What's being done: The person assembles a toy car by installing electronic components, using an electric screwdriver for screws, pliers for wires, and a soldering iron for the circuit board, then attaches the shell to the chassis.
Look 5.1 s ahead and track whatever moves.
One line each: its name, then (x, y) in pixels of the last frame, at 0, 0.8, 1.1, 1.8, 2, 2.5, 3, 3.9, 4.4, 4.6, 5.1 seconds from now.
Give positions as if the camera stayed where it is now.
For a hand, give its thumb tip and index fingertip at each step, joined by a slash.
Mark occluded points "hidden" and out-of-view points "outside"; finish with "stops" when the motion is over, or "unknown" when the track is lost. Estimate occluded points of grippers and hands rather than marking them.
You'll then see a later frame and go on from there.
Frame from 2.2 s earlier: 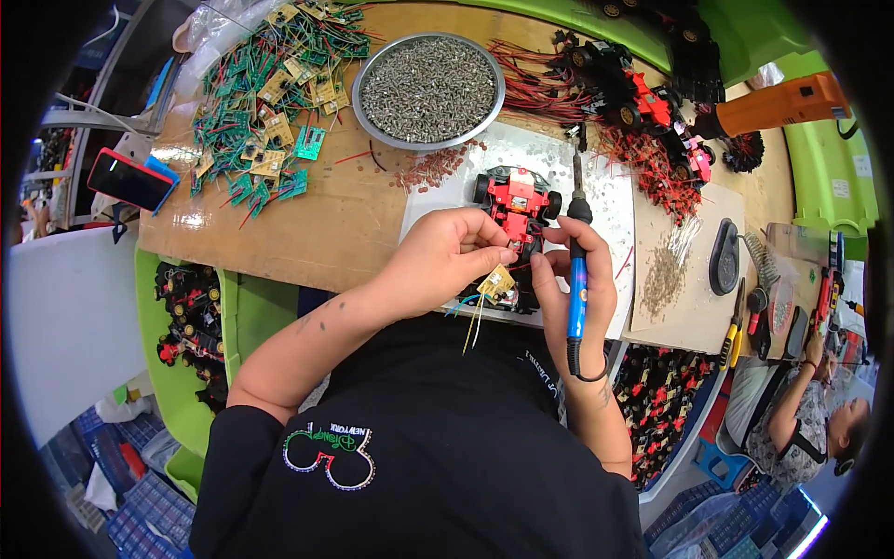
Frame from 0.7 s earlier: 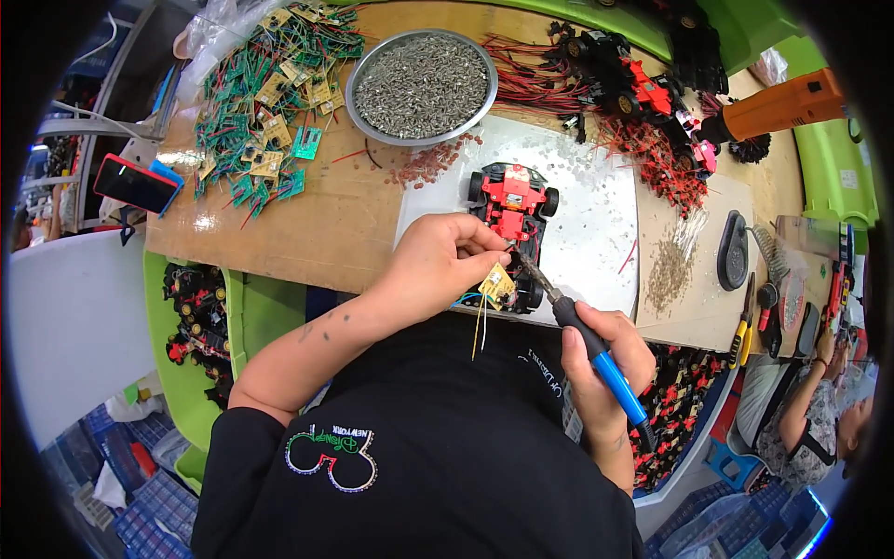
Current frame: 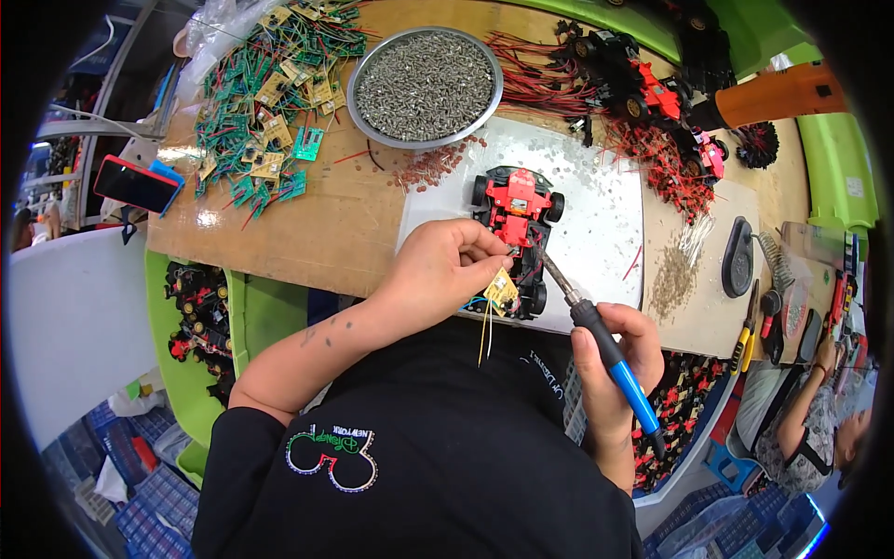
blue soldering iron: (606, 349) (588, 355) (581, 353) (540, 301) (544, 301) (580, 280) (616, 312) (616, 310) (615, 312) (616, 312) (606, 310)
left hand: (506, 265)/(501, 258) (489, 262)/(484, 258) (487, 263)/(485, 259) (491, 264)/(486, 257) (490, 263)/(487, 250) (520, 270)/(525, 253) (502, 217)/(494, 223) (502, 220)/(488, 228) (502, 220)/(489, 226) (506, 220)/(490, 224) (500, 215)/(491, 216)
right hand: (572, 329)/(600, 308) (556, 335)/(576, 315) (550, 334)/(569, 312) (496, 310)/(509, 284) (501, 306)/(514, 279) (529, 285)/(565, 249) (575, 294)/(600, 262) (581, 289)/(596, 265) (581, 289)/(596, 268) (581, 292)/(598, 268) (572, 289)/(587, 264)

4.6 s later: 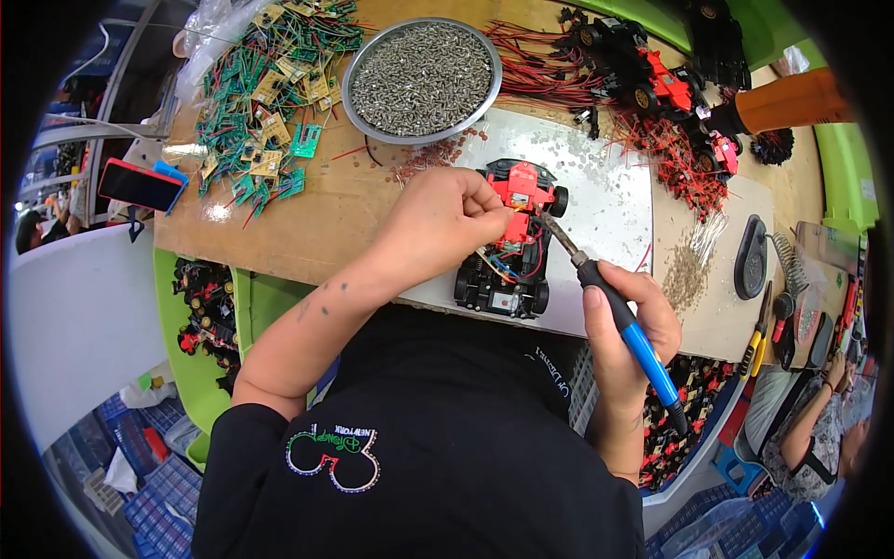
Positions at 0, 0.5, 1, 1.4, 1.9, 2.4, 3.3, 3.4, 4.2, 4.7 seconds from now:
blue soldering iron: (620, 316) (610, 313) (596, 307) (614, 319) (620, 366) (612, 390) (598, 405) (596, 405) (610, 399) (610, 393)
left hand: (507, 216)/(491, 220) (501, 211)/(493, 212) (499, 209)/(488, 212) (499, 210)/(486, 212) (501, 208)/(485, 206) (489, 293)/(496, 287) (490, 311)/(490, 306) (491, 310)/(490, 307) (487, 306)/(495, 284) (489, 309)/(494, 303)
right hand: (584, 293)/(602, 269) (575, 290)/(590, 264) (562, 282)/(579, 257) (581, 298)/(598, 273) (590, 345)/(607, 322) (585, 374)/(601, 351) (569, 388)/(582, 370) (567, 387)/(580, 369) (581, 385)/(595, 364) (582, 380)/(595, 360)

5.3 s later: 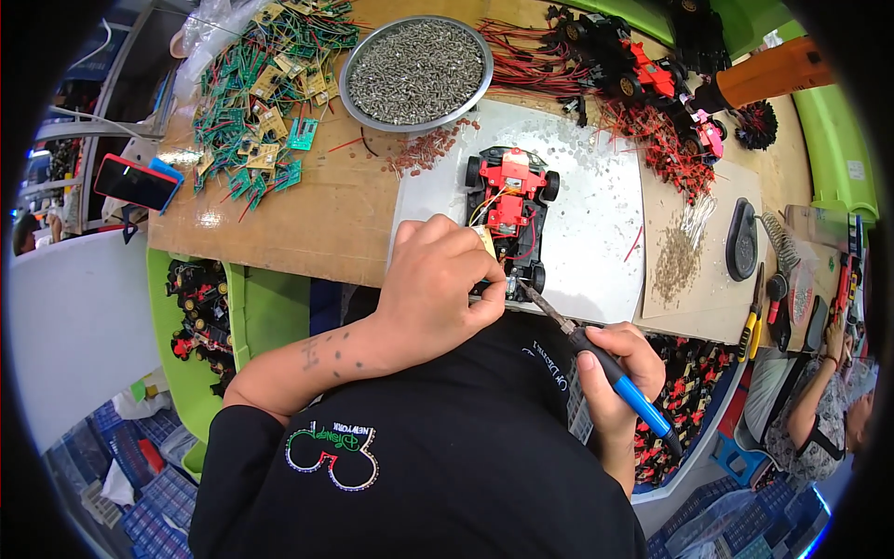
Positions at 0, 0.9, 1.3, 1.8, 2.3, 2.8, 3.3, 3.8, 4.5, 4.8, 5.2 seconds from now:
blue soldering iron: (606, 368) (599, 315) (573, 296) (564, 260) (573, 253) (569, 272) (584, 319) (589, 356) (589, 357) (597, 349) (597, 347)
red and black toy car chassis: (508, 221) (508, 221) (511, 220) (507, 194) (511, 185) stops
left hand: (492, 286)/(489, 283) (492, 285)/(489, 285) (489, 288)/(492, 281) (407, 182)/(403, 177) (405, 185)/(405, 177) (494, 259)/(508, 241) (484, 252)/(486, 246) stops
right hand: (579, 354)/(591, 334) (551, 310)/(579, 277) (529, 298)/(553, 261) (521, 269)/(545, 230) (531, 257)/(554, 221) (521, 258)/(536, 233) (543, 300)/(565, 265) (557, 342)/(579, 319) (559, 345)/(581, 322) (567, 337)/(588, 313) (569, 334)/(590, 311)

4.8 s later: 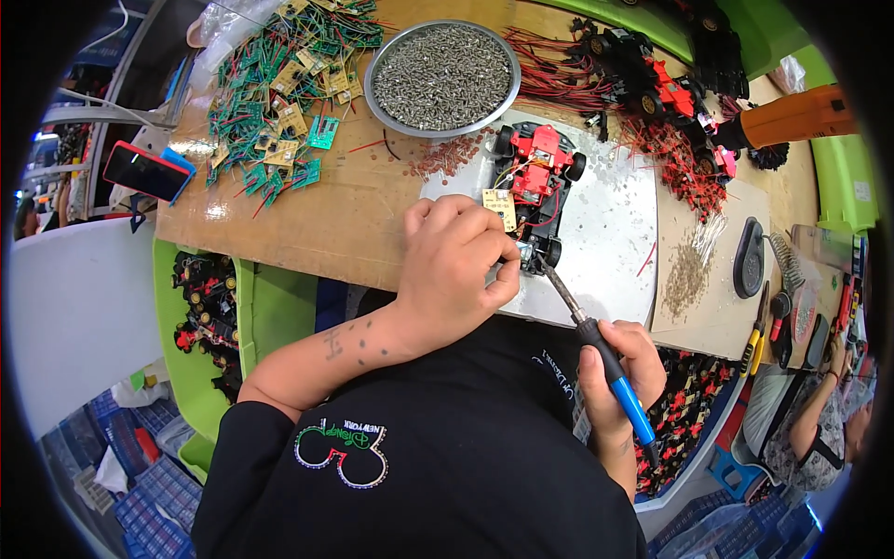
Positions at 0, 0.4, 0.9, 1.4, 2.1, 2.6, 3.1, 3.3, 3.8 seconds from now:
blue soldering iron: (608, 361) (609, 358) (612, 357) (610, 351) (596, 345) (584, 352) (585, 347) (593, 343) (578, 345)
left hand: (504, 262)/(505, 257) (500, 266)/(504, 254) (498, 267)/(512, 264) (504, 270)/(508, 264) (499, 271)/(510, 257) (489, 260)/(490, 248) (350, 124)/(344, 118) (380, 155)/(372, 147) (482, 255)/(486, 253)
right hand: (579, 348)/(601, 326) (581, 345)/(603, 323) (584, 346)/(605, 321) (583, 342)/(606, 318) (586, 340)/(605, 315) (600, 338)/(621, 310) (594, 336)/(615, 309) (590, 338)/(610, 313) (572, 328)/(587, 309)

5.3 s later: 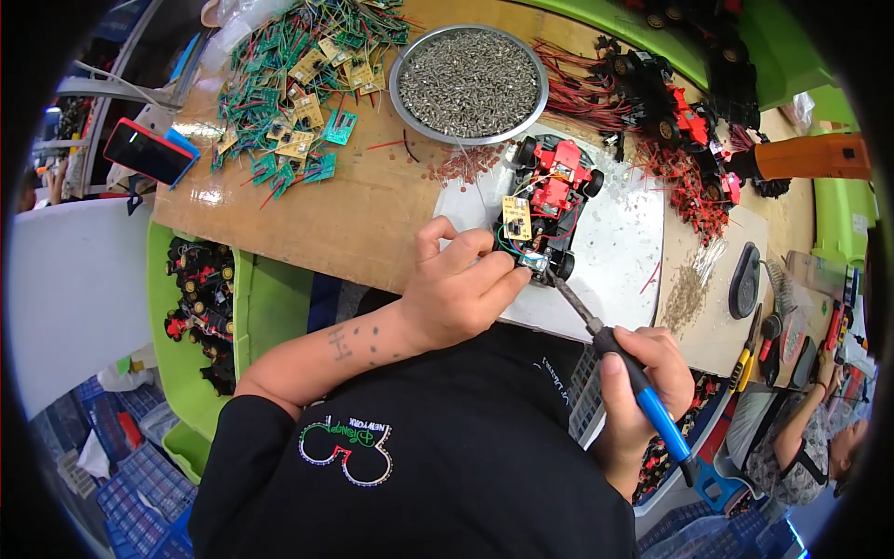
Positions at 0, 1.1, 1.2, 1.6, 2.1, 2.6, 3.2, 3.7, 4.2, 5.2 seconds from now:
blue soldering iron: (629, 372) (785, 358) stops
red and black toy car chassis: (549, 208) (549, 208) (549, 208) (548, 243) (549, 241) (547, 242) (548, 241) (546, 242) (537, 243) (547, 237)
small circuit board with wires: (517, 218) (515, 245) (510, 260) (528, 258) (542, 252) (534, 247) (541, 252) (540, 253) (536, 252) (546, 246)
left hand: (509, 282)/(523, 274) (493, 264)/(505, 237) (488, 280)/(505, 254) (498, 278)/(527, 248) (508, 267)/(532, 244) (498, 265)/(523, 241) (501, 269)/(532, 245) (500, 271)/(531, 250) (471, 107)/(468, 101) (531, 259)/(545, 251)
right hand: (603, 355)/(620, 334) (771, 332)/(771, 322) (744, 317)/(747, 301) (575, 269)/(570, 256) (568, 297)/(560, 272) (562, 312)/(554, 276) (563, 313)/(555, 279) (547, 293)/(566, 250) (541, 282)/(558, 238) (677, 219)/(713, 186)

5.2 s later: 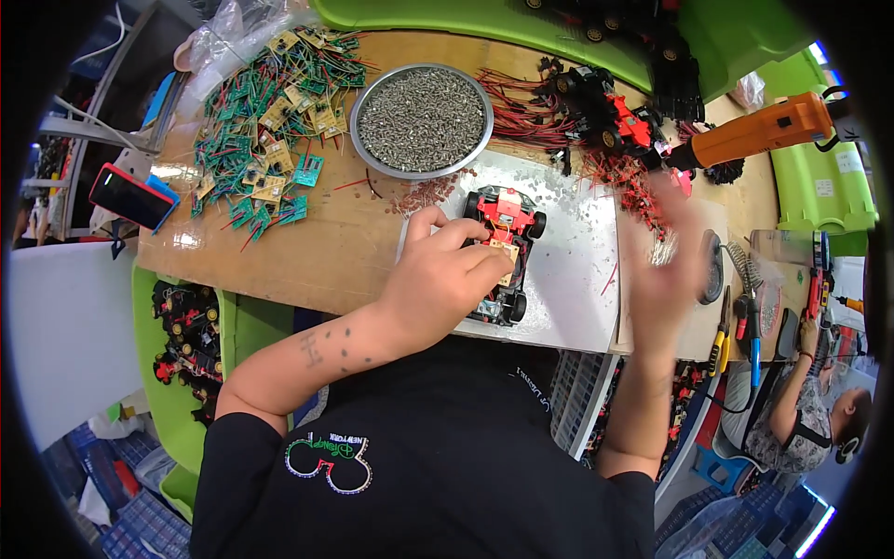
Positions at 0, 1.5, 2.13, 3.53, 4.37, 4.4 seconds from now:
orange electric screwdriver: (754, 133) (701, 307) (681, 293) (635, 193) (719, 215) (725, 220)
left hand: (492, 275)/(503, 266) (500, 288)/(492, 273) (499, 289)/(496, 274) (497, 287)/(484, 241) (264, 171)/(239, 137) (307, 146)/(284, 105)
right hand: (623, 220)/(652, 183) (710, 324)/(644, 230) (629, 307)/(596, 227) (604, 188)/(569, 148) (734, 207)/(705, 167) (732, 206)/(706, 169)

